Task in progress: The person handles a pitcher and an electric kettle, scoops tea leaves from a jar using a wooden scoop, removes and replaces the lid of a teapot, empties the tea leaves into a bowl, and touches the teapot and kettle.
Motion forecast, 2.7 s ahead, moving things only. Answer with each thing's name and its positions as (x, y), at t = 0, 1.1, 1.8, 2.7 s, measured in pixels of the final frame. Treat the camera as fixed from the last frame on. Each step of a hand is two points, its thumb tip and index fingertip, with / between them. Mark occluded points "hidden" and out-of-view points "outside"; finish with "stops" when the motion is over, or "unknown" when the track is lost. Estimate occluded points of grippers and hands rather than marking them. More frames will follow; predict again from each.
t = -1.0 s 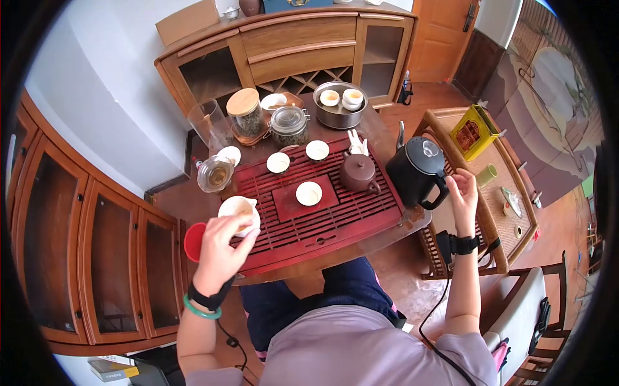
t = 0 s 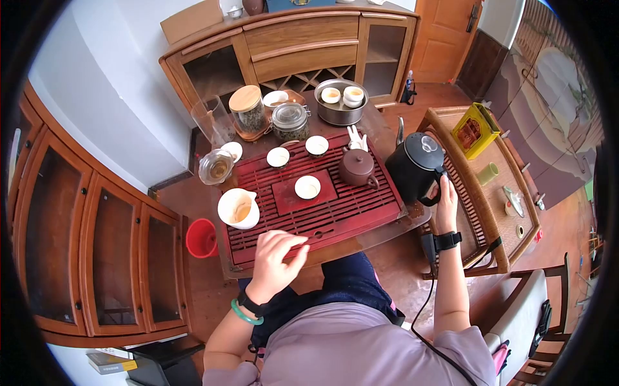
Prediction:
left hand: (305, 246)/(303, 240) (359, 159)/(356, 153) (358, 157)/(353, 152) (361, 161)/(359, 156)

